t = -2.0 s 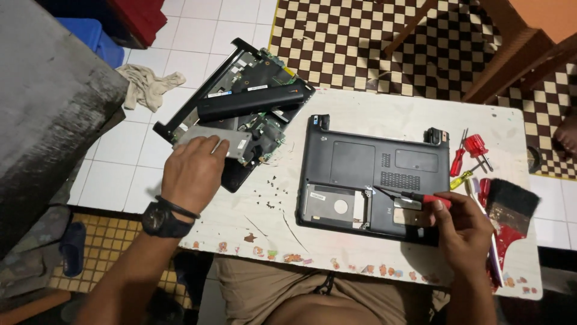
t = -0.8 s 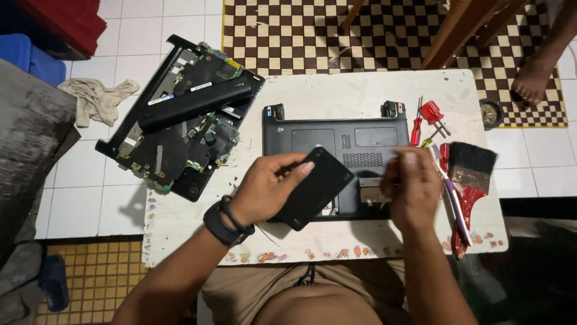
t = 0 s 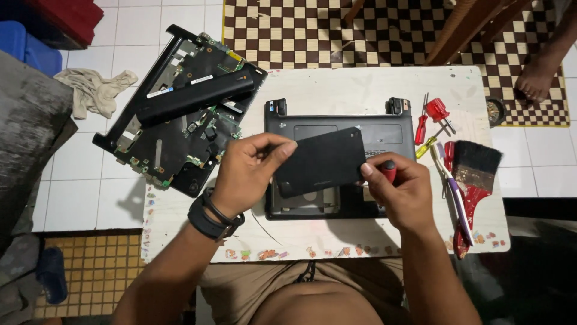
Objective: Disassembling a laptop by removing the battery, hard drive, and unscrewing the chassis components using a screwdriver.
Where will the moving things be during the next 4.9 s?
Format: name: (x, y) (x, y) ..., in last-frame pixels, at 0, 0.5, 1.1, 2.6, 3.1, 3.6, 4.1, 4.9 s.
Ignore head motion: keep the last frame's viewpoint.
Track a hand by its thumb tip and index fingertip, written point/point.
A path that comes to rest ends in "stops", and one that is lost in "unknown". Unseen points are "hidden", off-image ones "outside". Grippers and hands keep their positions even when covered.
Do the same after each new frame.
black hard drive bay cover: (321, 162) (325, 148) (308, 167) (308, 196) stops
red and black screwdriver: (388, 170) (398, 161) (370, 176) (363, 212) (364, 207) (361, 206) (361, 204) (357, 210)
left hand: (291, 145)/(295, 143) (285, 147)/(288, 147) (272, 154)/(272, 154) (288, 218)/(270, 185) (292, 215)/(277, 191) (290, 219)/(274, 199) (290, 223)/(272, 192) (296, 218)/(288, 173)
right hand: (364, 168)/(362, 171) (378, 154)/(373, 156) (346, 175)/(348, 184) (342, 206)/(345, 223) (346, 202)/(346, 215) (345, 202)/(342, 208) (342, 202)/(343, 214) (346, 217)/(345, 208)

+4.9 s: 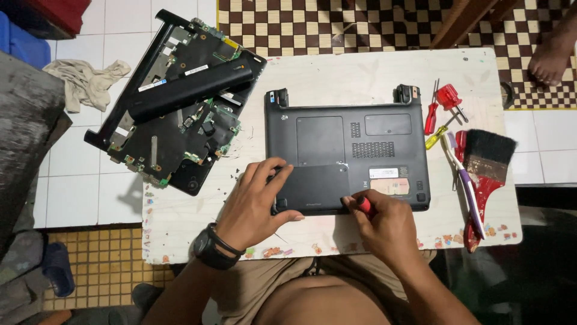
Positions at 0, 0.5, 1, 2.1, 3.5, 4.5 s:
red and black screwdriver: (363, 204) (368, 200) (391, 189) (368, 195) (361, 196) (358, 196)
left hand: (300, 215)/(291, 168) (299, 214)/(297, 166) (301, 217)/(298, 168) (299, 217)/(297, 170) (298, 217)/(297, 169) (289, 222)/(282, 168)
right hand: (352, 212)/(351, 202) (354, 206)/(348, 201) (367, 182)/(361, 183) (351, 198)/(348, 194) (349, 200)/(345, 195) (349, 203)/(347, 194)

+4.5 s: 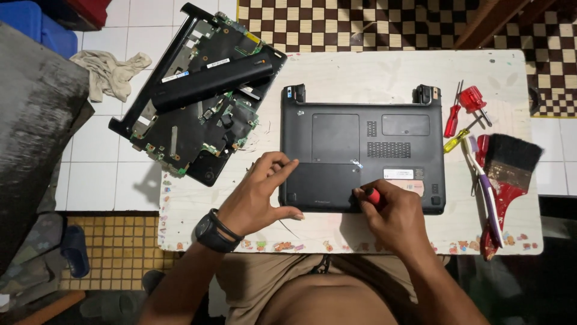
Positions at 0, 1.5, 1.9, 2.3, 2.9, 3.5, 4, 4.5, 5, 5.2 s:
black hard drive bay cover: (323, 186) (351, 196) stops
red and black screwdriver: (372, 196) (386, 156) (385, 156) (381, 160) (376, 162) (368, 168) (360, 167) (369, 162) (369, 159) (373, 158)
left hand: (301, 218)/(298, 163) (307, 202)/(297, 164) (309, 202)/(297, 164) (308, 202)/(298, 163) (308, 202)/(298, 164) (307, 202)/(298, 163) (364, 175)/(361, 161) (364, 170)/(367, 168) stops
right hand: (362, 202)/(361, 193) (379, 160)/(379, 147) (378, 160)/(377, 146) (378, 168)/(372, 146) (394, 164)/(376, 155) (368, 171)/(378, 170) (377, 166)/(398, 174) (368, 165)/(385, 162) (370, 174)/(358, 156) (355, 163)/(392, 163)

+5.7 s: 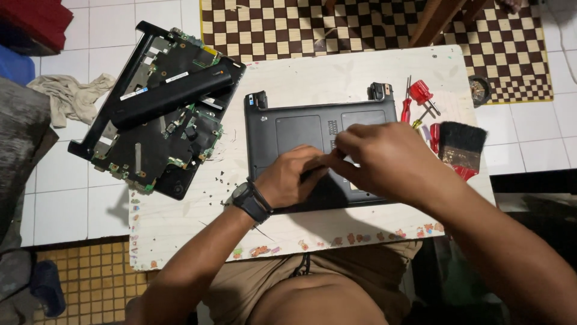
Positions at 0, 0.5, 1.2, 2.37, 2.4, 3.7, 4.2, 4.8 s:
red and black screwdriver: (334, 156) (354, 188) (339, 191) (334, 198) (334, 197) (328, 191) (328, 198) (326, 201)
left hand: (326, 170)/(330, 165) (322, 194)/(340, 162) (330, 193)/(340, 166) (332, 203)/(327, 203) (334, 203)/(326, 204) (322, 199)/(322, 193) (320, 204)/(326, 187) (312, 199)/(324, 187)
right hand: (324, 160)/(343, 158) (350, 194)/(359, 190) (343, 199)/(343, 190) (340, 210)/(345, 195) (344, 210)/(343, 199) (357, 197)/(340, 192) (345, 201)/(347, 201) (332, 205)/(343, 203)

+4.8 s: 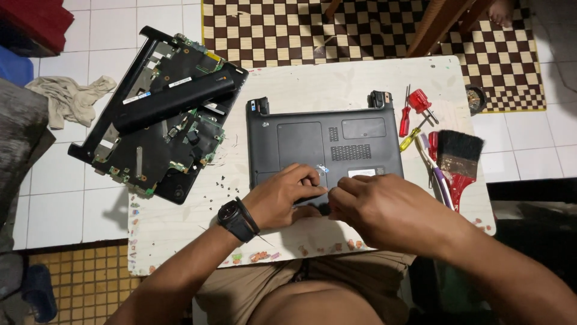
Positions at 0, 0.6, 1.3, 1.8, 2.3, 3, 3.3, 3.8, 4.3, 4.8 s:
red and black screwdriver: (328, 208) (324, 207) (340, 166) (338, 165) (329, 165) (326, 173) (330, 167) (330, 169) (328, 172) (328, 174)
left hand: (313, 206)/(325, 193) (318, 209)/(328, 193) (319, 212)/(319, 194) stops
right hand: (334, 212)/(345, 209) (335, 213)/(335, 205) (348, 172)/(346, 166) (347, 172)/(346, 173) (344, 166)/(341, 172) (344, 170)/(331, 173) (350, 170)/(343, 173) (343, 169)/(343, 175) (335, 170)/(335, 167) (334, 175)/(336, 169)

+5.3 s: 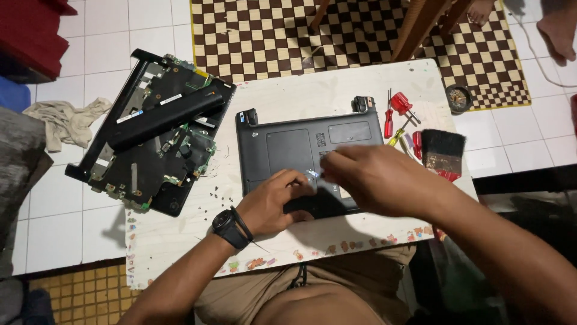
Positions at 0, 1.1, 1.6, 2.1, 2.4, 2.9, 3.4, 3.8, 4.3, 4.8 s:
black hard drive bay cover: (298, 203) (298, 203) (298, 203) (298, 203) (298, 203) (298, 203) (298, 203) (279, 193) (283, 196) hidden
red and black screwdriver: (325, 173) (319, 208) (320, 209) (428, 182) (410, 183) (397, 179) (398, 178) (432, 161) (534, 174) (548, 142)
black laptop bottom chassis: (314, 168) (314, 168) (314, 168) (314, 168) (314, 168) (314, 168) (313, 170) (322, 159) (346, 154) (362, 165)
left hand: (313, 218)/(314, 196) (315, 217)/(312, 197) (314, 216)/(311, 197) (263, 208)/(245, 182) (255, 214)/(233, 191) (231, 210)/(229, 198) (244, 200)/(240, 193) (236, 189)/(230, 178) (206, 184)/(230, 171) (202, 174)/(211, 179)
right hand: (332, 178)/(334, 174) (342, 203)/(331, 210) (339, 203)/(327, 208) (428, 188)/(438, 182) (401, 189)/(400, 180) (391, 184)/(395, 181) (389, 185)/(391, 187) (420, 171)/(417, 169) (529, 198)/(490, 177) (519, 152)/(534, 132)

